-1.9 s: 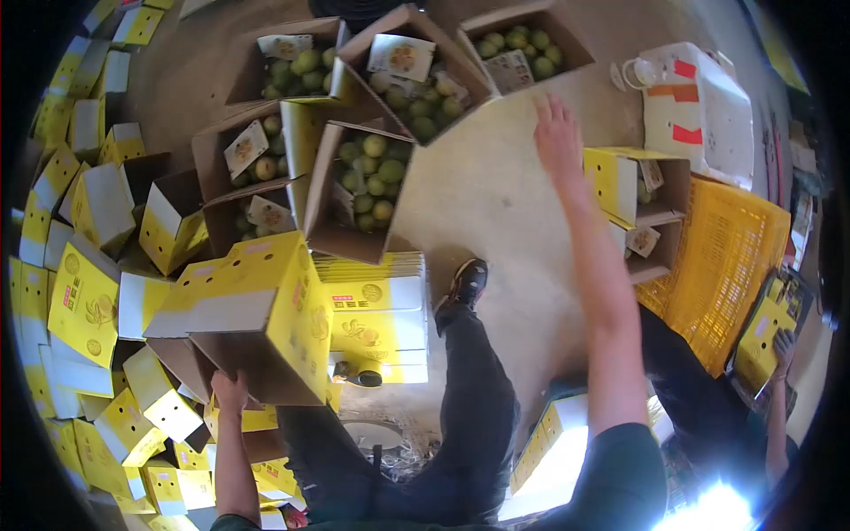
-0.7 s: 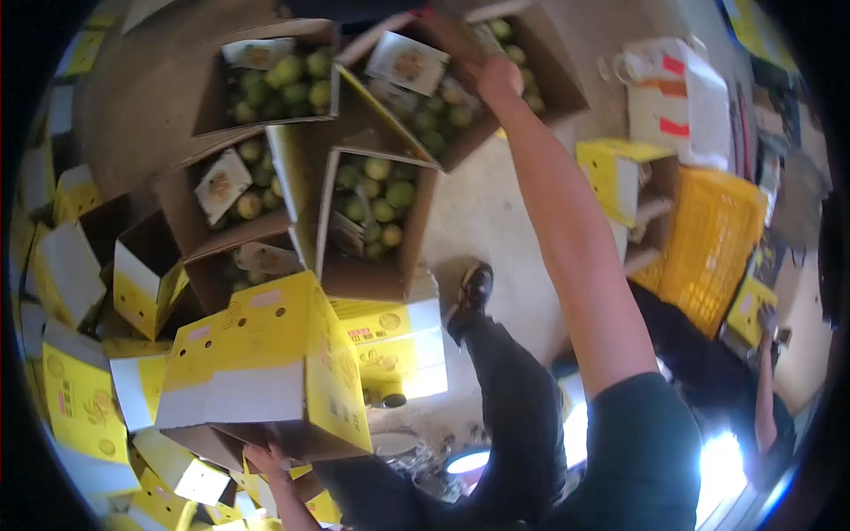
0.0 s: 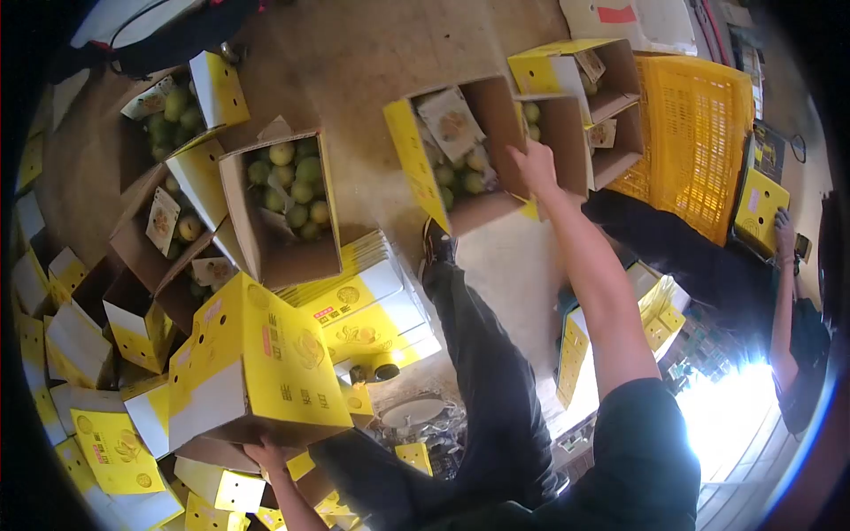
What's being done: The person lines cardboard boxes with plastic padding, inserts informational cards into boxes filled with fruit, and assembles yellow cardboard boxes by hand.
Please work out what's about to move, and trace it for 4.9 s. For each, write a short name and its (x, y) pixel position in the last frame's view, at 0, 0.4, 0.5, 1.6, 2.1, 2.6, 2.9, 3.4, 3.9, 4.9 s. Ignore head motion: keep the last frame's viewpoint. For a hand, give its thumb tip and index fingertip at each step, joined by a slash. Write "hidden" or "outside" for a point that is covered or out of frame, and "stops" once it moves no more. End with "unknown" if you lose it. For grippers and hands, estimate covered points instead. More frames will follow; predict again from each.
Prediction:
yellow box of clear plastic packets: (193, 392) (191, 399) (191, 395) (198, 409) (192, 479) (209, 496) (209, 496) hidden hidden (184, 483)
yellow box of information cards: (263, 365) (261, 368) (260, 367) (270, 362) (272, 460) (242, 460) (238, 459) (232, 451) (228, 453) (231, 432)
yellow box of passion fruit: (547, 146) (561, 133) (561, 137) (543, 186) (537, 175) stops
yellow box of passion fruit: (458, 153) (483, 165) (484, 166) (476, 130) (498, 100) stops
yellow box of passion fruit: (282, 206) (282, 206) (282, 206) (282, 206) (282, 206) (281, 204) (296, 212) (321, 190) (321, 190) (307, 179)
yellow box of passion fruit: (199, 281) (199, 281) (199, 281) (199, 281) (199, 281) (199, 281) (199, 281) (199, 281) (240, 287) (273, 283)
left hand: (262, 430)/(248, 424) (254, 430)/(241, 428) (256, 429)/(245, 426) (270, 426)/(260, 421) (274, 526)/(262, 514) (265, 517)/(262, 509) (256, 515)/(260, 510) (250, 513)/(255, 507) (247, 513)/(246, 505) (251, 502)/(247, 495)
right hand: (507, 146)/(512, 142) (534, 163)/(538, 140) (535, 167)/(545, 142) (540, 185)/(542, 197) (285, 244)/(307, 206) (262, 231)/(269, 217) (291, 240)/(300, 228) (275, 293)/(281, 268) (288, 270)/(305, 261) (278, 238)/(273, 232)

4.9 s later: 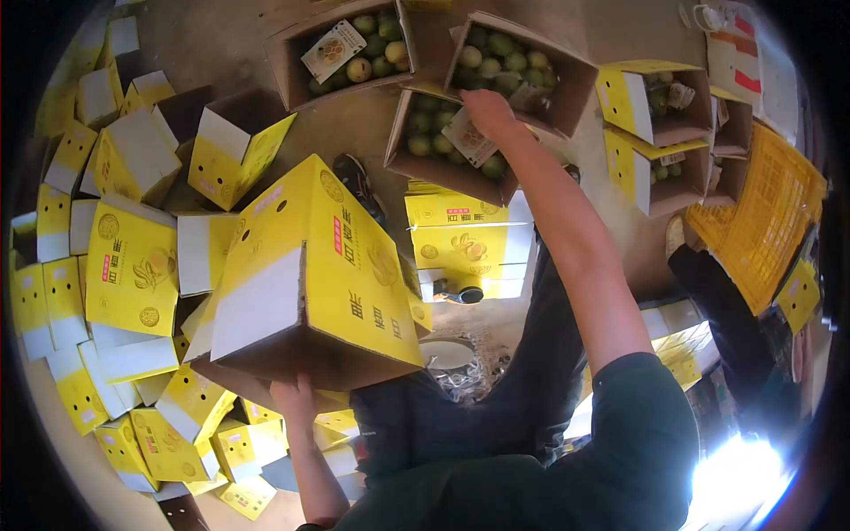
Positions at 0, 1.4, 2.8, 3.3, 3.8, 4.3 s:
yellow box of clear plastic packets: (219, 325) (279, 263) (338, 282) (249, 304) (220, 306) (273, 221)
yellow box of information cards: (319, 279) (392, 242) (489, 291) (380, 279) (325, 273) (397, 235)
yellow box of passion fruit: (518, 76) (691, 310) (667, 224) stops
yellow box of passion fruit: (449, 143) (629, 318) (656, 272) stops
yellow box of passion fruit: (348, 53) (348, 53) (348, 53) (353, 51) (435, 83) (536, 119)
yellow box of passion fruit: outside outside outside outside (535, 55) (623, 142)
left hand: (303, 370)/(297, 362) (330, 306)/(319, 300) (422, 363)/(388, 376) (326, 392)/(303, 358) (283, 355)/(279, 347) (347, 290)/(332, 285)
right hand: (473, 108)/(467, 101) (654, 337)/(656, 326) (624, 152)/(617, 141) (351, 13)/outside (493, 76)/(508, 81) (615, 146)/(610, 128)

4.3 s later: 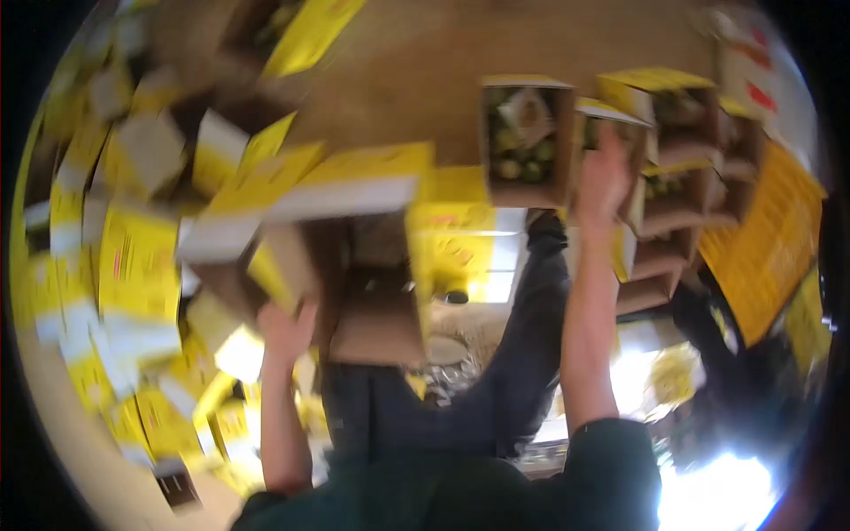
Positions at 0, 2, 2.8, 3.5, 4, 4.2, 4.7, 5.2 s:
yellow box of clear plastic packets: (252, 239) (288, 208) (319, 213) (320, 215) (323, 211) (322, 216) (304, 209) (307, 202)
yellow box of information cards: (361, 252) (298, 156) (345, 225) (354, 234) (366, 214) (382, 220) (406, 207) (390, 203)
yellow box of passion fruit: (290, 29) (290, 29) (290, 29) (290, 29) (290, 29) (335, 36) (571, 25) (662, 47)
small clear plastic packet: hidden hidden (353, 165) (305, 165) (328, 48) (328, 48) hidden hidden
left hand: (313, 301)/(303, 294) (303, 201)/(308, 193) (343, 252)/(343, 258) (343, 246)/(349, 245) (343, 249)/(350, 253) (353, 251)/(352, 256) (364, 238)/(350, 251) (353, 240)/(343, 254)
right hand: (592, 167)/(588, 146) (284, 196)/(290, 192) (279, 198)/(283, 162) (238, 193)/(234, 174) (315, 108)/(293, 83) (363, 60)/(361, 52) (618, 57)/(610, 52) (352, 49)/(337, 42)

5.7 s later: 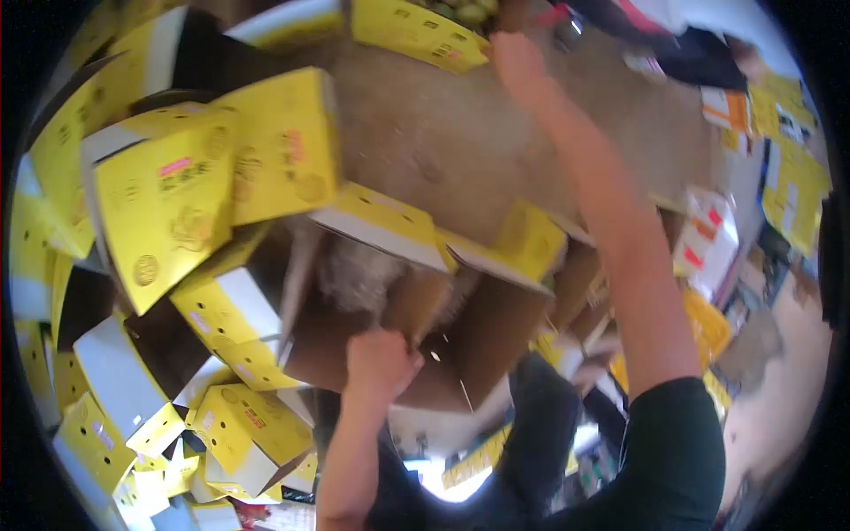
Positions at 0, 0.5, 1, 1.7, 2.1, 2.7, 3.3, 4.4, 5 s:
yellow box of clear plastic packets: (365, 285) (394, 300) (451, 345) (482, 402) (525, 400) (548, 388) (515, 354) (580, 384) (546, 375)
yellow box of information cards: (478, 325) (492, 331) (566, 386) (536, 462) (538, 481) (555, 478) (581, 404) (635, 380) (591, 396)
yellow box of passion fruit: (432, 27) (596, 200) stops
left hand: (416, 355)/(395, 358) (452, 364)/(424, 373) (514, 393)/(503, 381) (491, 463)/(481, 462) (512, 470)/(498, 465) (531, 461)/(519, 452) (531, 434)/(519, 438) (594, 439)/(567, 459) (560, 426)/(529, 442)
right hand: (483, 48)/(495, 49) (601, 325)/(597, 314) (523, 420)/(513, 407) (516, 359)/(528, 322) (540, 359)/(538, 327) (560, 363)/(555, 351) (645, 255)/(669, 221) (567, 316)/(570, 299) (601, 392)/(593, 391)

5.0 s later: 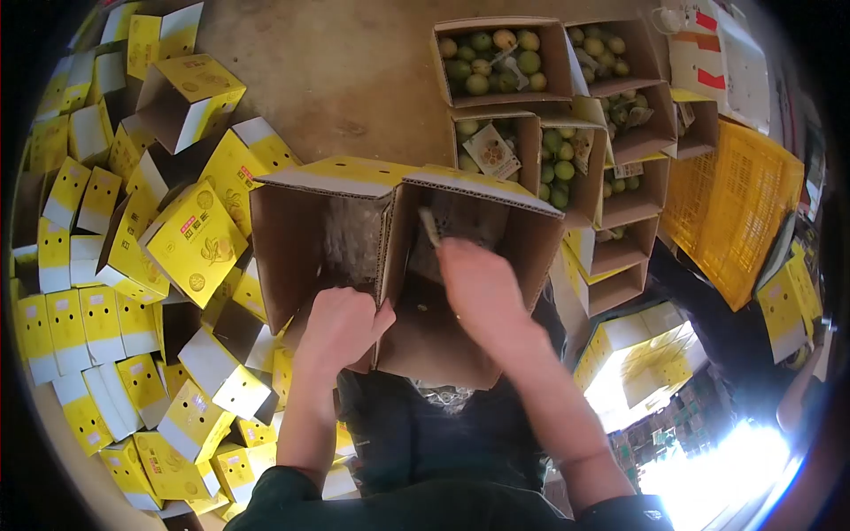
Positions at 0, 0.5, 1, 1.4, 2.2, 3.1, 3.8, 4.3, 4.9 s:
yellow box of clear plastic packets: (325, 252) (292, 213) (308, 223) (315, 235) (311, 230) (356, 211) (335, 227) (251, 388) (286, 445)
yellow box of information cards: (465, 272) (430, 231) (482, 231) (470, 234) (430, 234) (461, 214) (452, 217) (406, 395) (315, 393)
printed information card: (432, 228) (538, 63) (519, 51) (519, 51) (519, 51) (519, 51) (519, 51) (519, 51) hidden
printed information card: hidden hidden hidden hidden (616, 102) (601, 51) (603, 43) (603, 43) hidden
left hand: (390, 305)/(360, 322) (354, 261)/(330, 278) (399, 265)/(364, 289) (402, 264)/(369, 284) (383, 279)/(358, 294) (435, 276)/(420, 280) (421, 266)/(411, 271) (352, 435)/(340, 435) (367, 485)/(349, 471)
right hand: (446, 263)/(449, 264) (565, 75)/(565, 65) (436, 175)/(445, 141) (443, 186)/(443, 189) (632, 88)/(631, 98) (620, 50)/(615, 54) (561, 168)/(551, 159) (586, 388)/(576, 370) (167, 301)/(161, 303)

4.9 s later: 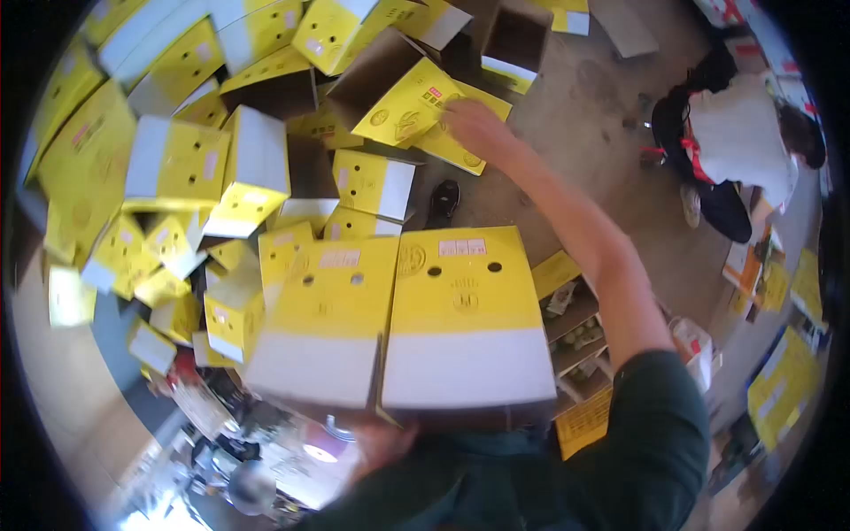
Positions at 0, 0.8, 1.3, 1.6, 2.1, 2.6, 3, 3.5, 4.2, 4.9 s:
yellow box of clear plastic packets: (323, 325) (297, 281) (286, 252) (296, 223) (354, 177) (368, 178) (345, 187) (339, 206) (333, 224) (309, 312)
yellow box of information cards: (467, 325) (425, 294) (409, 284) (418, 272) (441, 256) (445, 247) (442, 248) (455, 235) (446, 214) (408, 307)
empty yellow cardboard box: (396, 90) (589, 157) (626, 177) (626, 177) (626, 177) (628, 180) (619, 170) (602, 136) (609, 70) (609, 70)
empty yellow cardboard box: (467, 129) (467, 129) (467, 129) (478, 147) (566, 138) (566, 138) (566, 138) (543, 108) (560, 62) (560, 62)
empty yellow cardboard box: (345, 29) (345, 29) (345, 29) (345, 29) (345, 29) (345, 29) (345, 29) (345, 29) (348, 44) (529, 152)
left hand: (414, 423)/(400, 401) (422, 394)/(406, 382) (375, 340)/(360, 336) (386, 334)/(370, 333) (392, 297)/(380, 285) (414, 296)/(403, 283) (397, 293)/(390, 277) (394, 287)/(384, 269) (398, 283)/(377, 271) (376, 378)/(371, 369)
right hand: (450, 130)/(441, 120) (557, 140)/(567, 127) (474, 108)/(483, 87) (482, 150)/(490, 149) (634, 193)/(639, 191) (628, 200)/(647, 209) (620, 191)/(631, 198) (544, 116)/(567, 115) (389, 14)/(397, 3) (510, 138)/(515, 116)

